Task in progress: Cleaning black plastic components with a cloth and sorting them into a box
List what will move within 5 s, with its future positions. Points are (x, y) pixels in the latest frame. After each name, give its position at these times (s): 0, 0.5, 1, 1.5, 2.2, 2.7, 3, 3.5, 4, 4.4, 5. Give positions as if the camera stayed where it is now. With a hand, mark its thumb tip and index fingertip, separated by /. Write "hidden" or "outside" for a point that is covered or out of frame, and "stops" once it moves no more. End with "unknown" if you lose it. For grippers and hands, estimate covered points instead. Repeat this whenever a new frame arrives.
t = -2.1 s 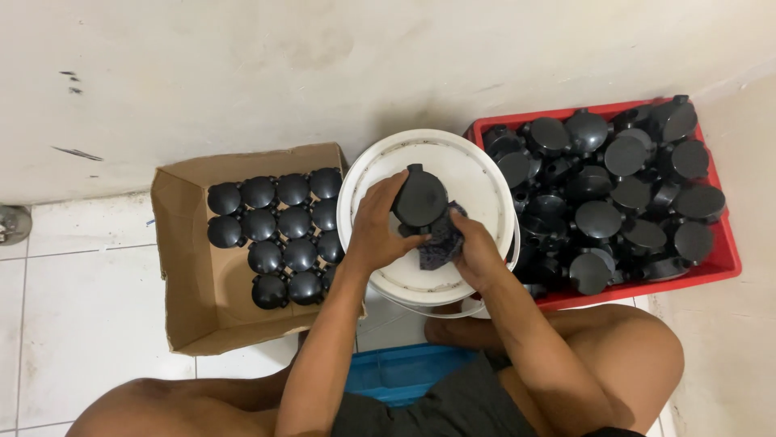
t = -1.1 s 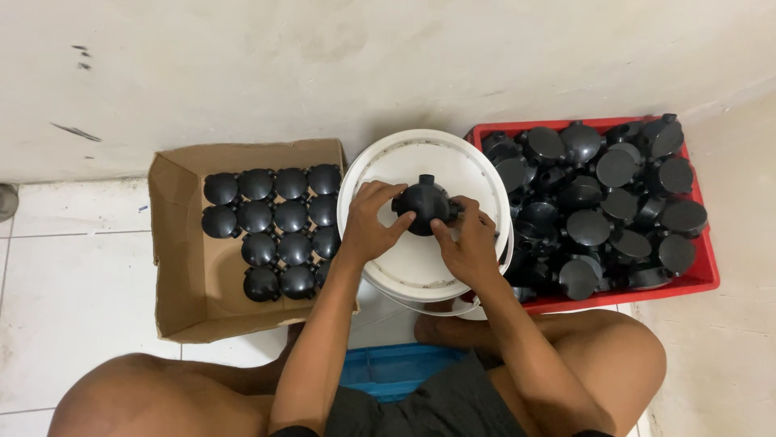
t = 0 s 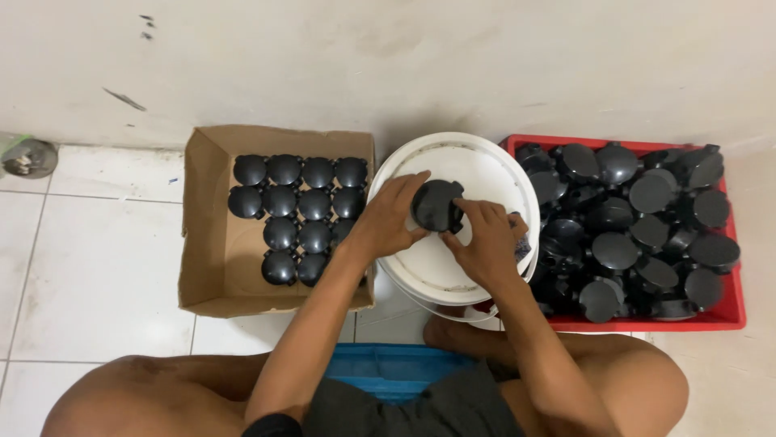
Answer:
round black plastic component: (436, 205) (307, 178) (249, 233) (248, 237) (254, 235) (243, 227) hidden hidden hidden (241, 234) (241, 234)
left hand: (424, 231)/(429, 174) (282, 211)/(278, 142) (218, 246)/(208, 207) (239, 251)/(217, 216) (235, 242)/(221, 210) (243, 238)/(222, 208) (250, 208)/(241, 172) (370, 197)/(380, 143) (467, 231)/(493, 175) (586, 254)/(609, 207) (586, 256)/(611, 224)
right hand: (447, 235)/(455, 200) (314, 210)/(321, 177) (247, 249)/(254, 229) (247, 247)/(248, 230) (260, 260)/(250, 234) (262, 247)/(258, 223) (263, 207)/(258, 182) (383, 186)/(381, 151) (508, 218)/(508, 192) (612, 229)/(612, 210) (615, 269)/(632, 241)

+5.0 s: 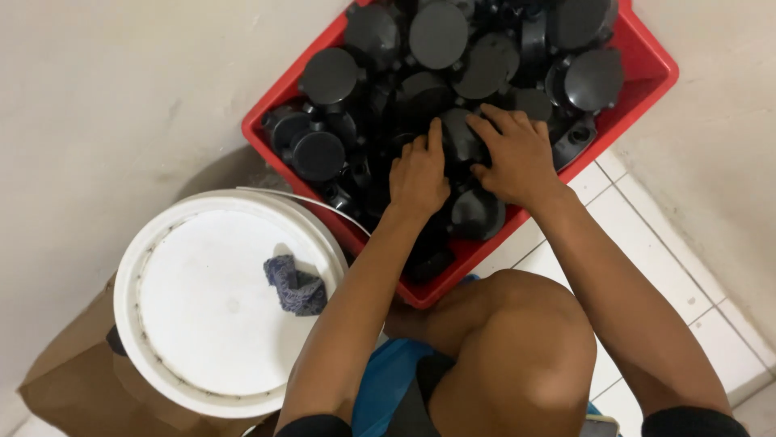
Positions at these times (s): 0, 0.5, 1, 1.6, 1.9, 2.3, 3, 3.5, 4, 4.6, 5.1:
round black plastic component: (462, 136) (450, 130) (304, 239) (201, 354) (193, 372) (202, 359) (209, 353) (215, 350) (215, 346) (211, 352) (208, 353)
dark blue patterned cloth: (295, 285) (295, 285) (295, 285) (295, 285) (286, 287) (280, 286) (228, 353) (229, 347) (217, 333) (227, 333) (215, 332)
left hand: (438, 177)/(432, 119) (434, 168)/(421, 108) (305, 306)/(235, 203) (204, 429)/(149, 367) (209, 422)/(153, 366) (237, 404)/(158, 344) (226, 387)/(149, 334) (233, 385)/(147, 331) (229, 380)/(148, 333) (238, 386)/(141, 334) (232, 389)/(142, 335)
right hand: (475, 168)/(469, 119) (466, 170)/(464, 111) (353, 268)/(299, 223) (247, 339)/(206, 330) (262, 321)/(253, 305) (264, 287)/(255, 291) (228, 433)/(195, 401) outside/(196, 405) (198, 436)/(178, 386) (216, 422)/(196, 362) (202, 401)/(179, 351)

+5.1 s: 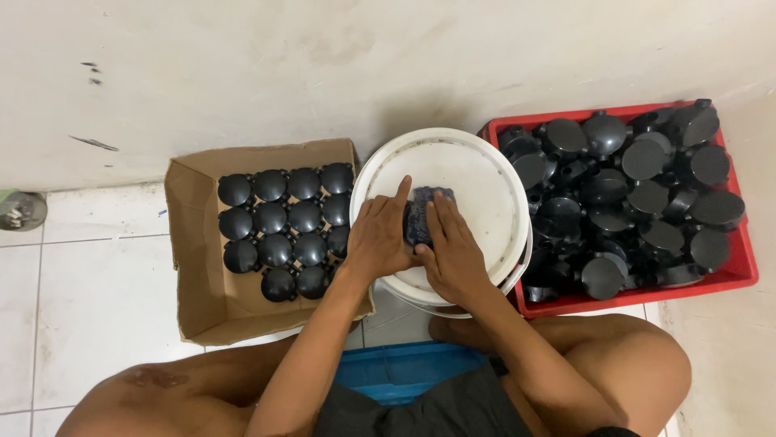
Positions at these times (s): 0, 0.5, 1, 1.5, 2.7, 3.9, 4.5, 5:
dark blue patterned cloth: (430, 212) (433, 206) (442, 212) (463, 234) (445, 227) (434, 229) (426, 229) (439, 184)
left hand: (425, 254)/(407, 177) (430, 261)/(411, 179) (430, 265)/(419, 182) (432, 258)/(416, 182) (429, 256)/(416, 185) (418, 239)/(406, 177) (413, 244)/(406, 179) (425, 254)/(409, 179)
right hand: (417, 243)/(427, 202) (434, 213)/(437, 193) (442, 213)/(443, 201) (458, 237)/(460, 224) (422, 262)/(425, 227) (410, 280)/(411, 252) (407, 278)/(400, 248) (425, 215)/(429, 189)

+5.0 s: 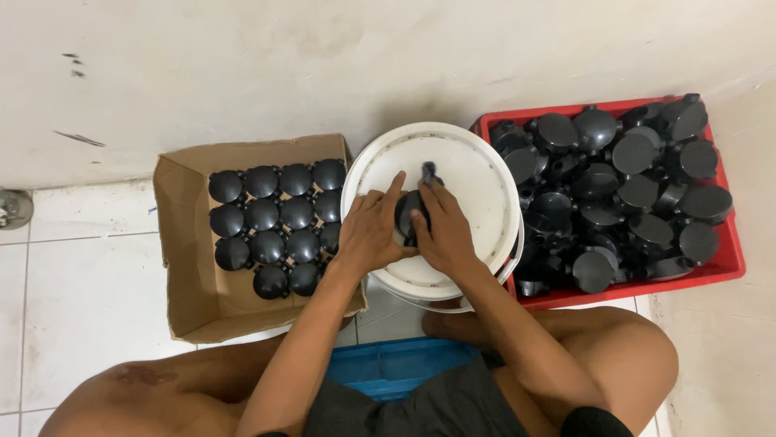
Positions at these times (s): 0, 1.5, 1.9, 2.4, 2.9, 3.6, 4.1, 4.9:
round black plastic component: (413, 215) (423, 215) (426, 227) (424, 222) (419, 215) (426, 220) (425, 216) (419, 219)
dark blue patterned cloth: (430, 180) (460, 206) (455, 227) (454, 228) (439, 199) (452, 213) (444, 208) (436, 204)
left hand: (416, 249)/(401, 175) (440, 235)/(432, 193) (439, 251)/(439, 204) (440, 240)/(432, 193) (429, 232)/(425, 195) (436, 235)/(433, 201) (432, 230)/(426, 197) (424, 230)/(421, 202)
right hand: (416, 210)/(420, 184) (476, 218)/(481, 187) (448, 230)/(448, 187) (449, 230)/(442, 213) (432, 220)/(431, 188) (475, 197)/(444, 198) (462, 197)/(438, 203) (416, 251)/(427, 207)

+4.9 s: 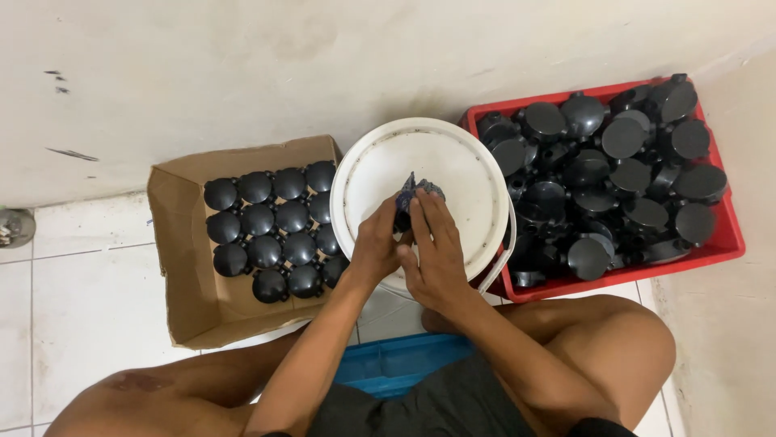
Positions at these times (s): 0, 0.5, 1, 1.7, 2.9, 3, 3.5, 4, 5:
round black plastic component: (407, 212) (412, 204) (402, 194) (404, 196) (408, 203) (406, 202) (407, 205) (412, 198) (413, 194)
dark blue patterned cloth: (420, 195) (423, 192) (434, 195) (442, 208) (435, 181) (421, 170) (421, 173) (459, 186) (456, 206)
left hand: (413, 223)/(408, 195) (412, 221)/(402, 191) (406, 210)/(390, 181) (429, 227)/(361, 149) (422, 231)/(401, 177) (420, 231)/(399, 181) (420, 235)/(403, 183) (424, 227)/(395, 168) (394, 197)/(389, 177)
right hand: (402, 243)/(411, 200) (451, 196)/(434, 177) (444, 198)/(445, 174) (430, 209)/(438, 194) (416, 227)/(416, 198) (403, 227)/(404, 192) (408, 228)/(405, 194) (450, 221)/(447, 197) (435, 207)/(445, 184)

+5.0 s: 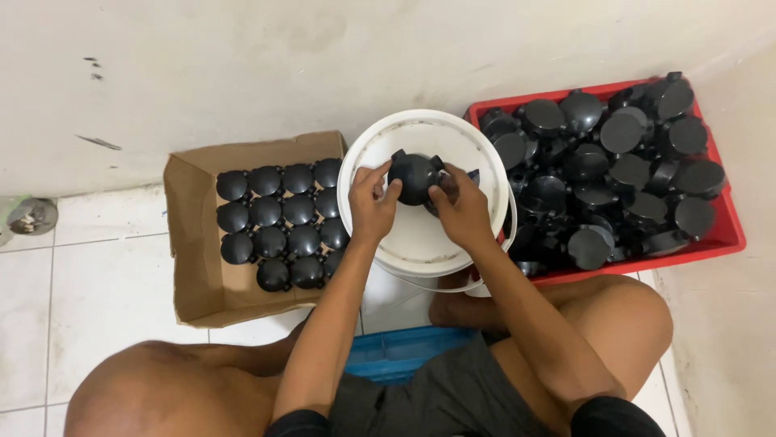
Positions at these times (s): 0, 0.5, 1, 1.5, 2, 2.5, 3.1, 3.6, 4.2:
round black plastic component: (413, 177) (412, 176) (404, 170) (230, 188) (219, 279) (234, 289) (237, 283) (244, 281) (218, 274)
left hand: (396, 180)/(390, 162) (405, 191)/(390, 158) (405, 197)/(392, 155) (235, 208)/(222, 180) (211, 288)/(218, 289) (231, 297)/(240, 300) (244, 294)/(249, 297) (242, 292)/(250, 294) (229, 270)/(203, 271)
right hand: (434, 187)/(444, 167) (437, 187)/(444, 165) (419, 200)/(426, 162) (271, 209)/(264, 170) (237, 293)/(225, 270) (252, 301)/(245, 292) (247, 300)/(241, 285) (269, 295)/(264, 283) (271, 274)/(268, 260)

